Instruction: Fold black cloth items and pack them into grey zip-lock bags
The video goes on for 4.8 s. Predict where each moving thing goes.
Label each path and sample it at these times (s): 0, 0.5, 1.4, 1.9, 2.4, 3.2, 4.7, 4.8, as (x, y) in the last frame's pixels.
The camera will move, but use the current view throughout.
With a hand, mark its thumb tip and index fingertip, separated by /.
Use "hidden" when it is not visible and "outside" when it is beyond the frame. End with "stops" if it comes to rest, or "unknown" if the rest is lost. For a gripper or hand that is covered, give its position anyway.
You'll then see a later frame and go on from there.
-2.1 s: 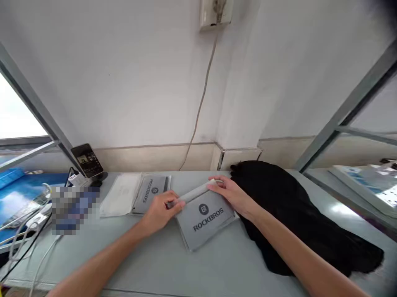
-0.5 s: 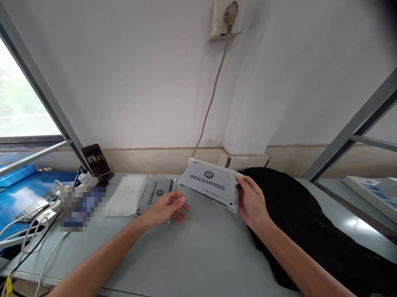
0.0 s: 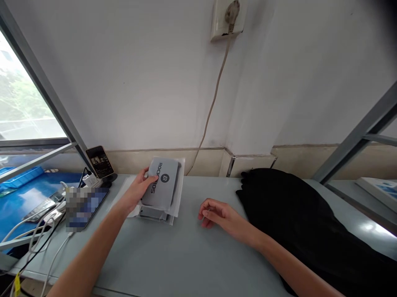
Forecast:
filled grey ROCKBROS zip-lock bag: (163, 184) (158, 200) (161, 201) (161, 201) (163, 202) (187, 220) (168, 199) (169, 200)
left hand: (158, 173)/(156, 169) (162, 192)/(168, 184) (169, 197)/(171, 184) (169, 198)/(172, 185) (159, 191)/(160, 180) (186, 212)/(172, 184) (163, 188)/(156, 180) (163, 188)/(157, 180)
right hand: (202, 210)/(202, 217) (198, 214)/(200, 223) (197, 218)/(199, 226) (198, 219)/(199, 227) (198, 215)/(192, 212) (196, 207)/(191, 201) stops

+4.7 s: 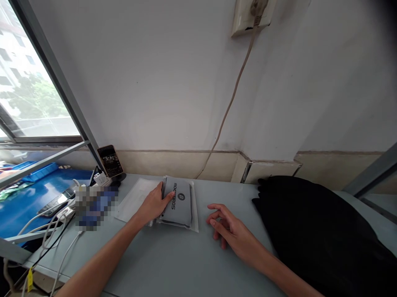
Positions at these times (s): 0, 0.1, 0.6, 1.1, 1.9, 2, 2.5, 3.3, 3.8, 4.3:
filled grey ROCKBROS zip-lock bag: (178, 203) (179, 204) (183, 209) (184, 206) (186, 203) (186, 203) (184, 203) (180, 202) stops
left hand: (174, 191)/(166, 182) (174, 192)/(167, 182) (176, 195)/(170, 185) (176, 196)/(171, 183) (192, 214)/(181, 190) (194, 221)/(183, 191) (189, 210)/(184, 191) (197, 229)/(194, 198) (196, 228)/(198, 204) unknown
right hand: (211, 216)/(206, 209) (210, 218)/(205, 211) (207, 224)/(200, 208) (208, 221)/(200, 202) (210, 217)/(201, 204) (210, 217)/(201, 205) (209, 218)/(200, 206) (206, 223)/(197, 208) (252, 191)/(241, 187) unknown

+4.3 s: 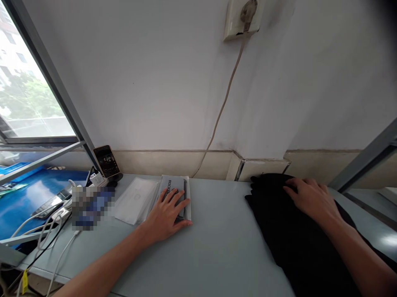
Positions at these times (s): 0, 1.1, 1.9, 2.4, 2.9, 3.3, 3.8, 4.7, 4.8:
black cloth item: hidden (304, 231) (255, 257) (225, 239) (224, 239) (224, 241) (225, 234) (223, 234) (222, 238)

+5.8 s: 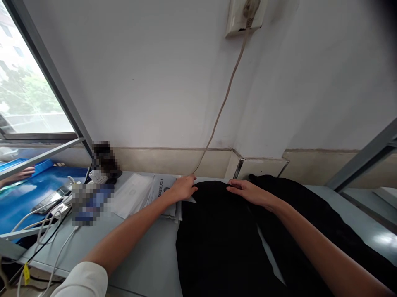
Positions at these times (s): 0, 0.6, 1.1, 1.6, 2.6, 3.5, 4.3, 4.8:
black cloth item: (218, 241) (228, 242) (219, 216) (215, 217) (212, 213) (211, 210) (209, 209) (210, 214)
left hand: (197, 188)/(196, 181) (208, 235)/(209, 222) (211, 235)/(213, 229) (204, 252)/(209, 237) (207, 218)/(209, 205) (211, 226)/(203, 203) (212, 227)/(206, 204) (208, 222)/(204, 203)
right hand: (225, 189)/(232, 194) (257, 223)/(245, 224) (230, 212)/(220, 201) (238, 251)/(227, 237) (217, 211)/(212, 197) (231, 201)/(236, 204) (215, 209)/(208, 195) (212, 212)/(206, 196)

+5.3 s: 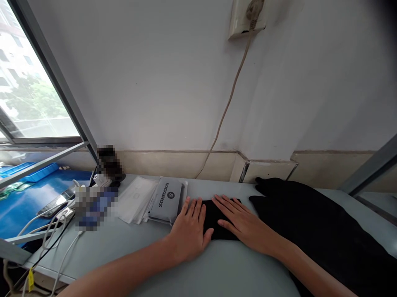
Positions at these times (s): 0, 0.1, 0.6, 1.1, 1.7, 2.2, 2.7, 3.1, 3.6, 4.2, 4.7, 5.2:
black cloth item: (215, 219) (215, 219) (218, 217) (219, 217) (220, 217) (221, 216) (235, 223) (243, 235) stops
left hand: (215, 230)/(206, 206) (215, 228)/(207, 206) (213, 227)/(212, 212) (217, 230)/(214, 223) (219, 233)/(211, 228) (218, 236)/(210, 228) (221, 234)/(210, 231) (221, 233)/(210, 231) (216, 226)/(211, 220) (150, 192)/(145, 192) (147, 192)/(145, 197) (147, 186)/(144, 192)
right hand: (218, 223)/(211, 200) (218, 222)/(211, 199) (221, 216)/(214, 197) (221, 216)/(215, 197) (221, 215)/(216, 198) (221, 215)/(216, 198) (221, 211)/(223, 203) (225, 216)/(226, 207) (231, 219)/(228, 214) stops

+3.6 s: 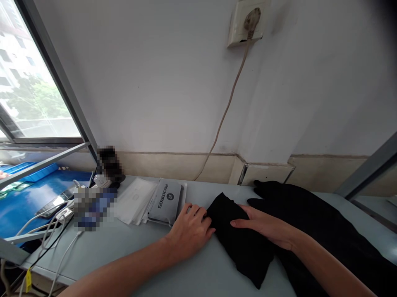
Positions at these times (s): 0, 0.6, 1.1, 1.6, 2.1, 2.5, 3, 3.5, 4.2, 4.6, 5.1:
black cloth item: (242, 239) (241, 238) (241, 239) (241, 238) (239, 221) (244, 237) (239, 252) (234, 243) (234, 235) (234, 240) (239, 245)
empty translucent zip-lock bag: (133, 201) (133, 201) (133, 203) (133, 206) (187, 240) (193, 215) (207, 204) (191, 205) (187, 205) (190, 205) (193, 204)
left hand: (215, 227)/(210, 221) (150, 193)/(145, 193) (147, 194)/(145, 198) (147, 187)/(144, 193) (202, 210)/(196, 218) (203, 199)/(200, 208) (224, 218)/(226, 220) (206, 217)/(208, 198) (204, 213)/(203, 212) (199, 208)/(203, 209) (205, 204)/(204, 205)
right hand: (229, 220)/(227, 216) (231, 221)/(229, 218) (231, 220)/(228, 217) (230, 220)/(228, 217) (234, 206)/(234, 204) (233, 219)/(224, 210) (222, 212)/(213, 206) (219, 217)/(214, 214) (226, 211)/(220, 203) (225, 210)/(217, 201) (226, 213)/(216, 204)

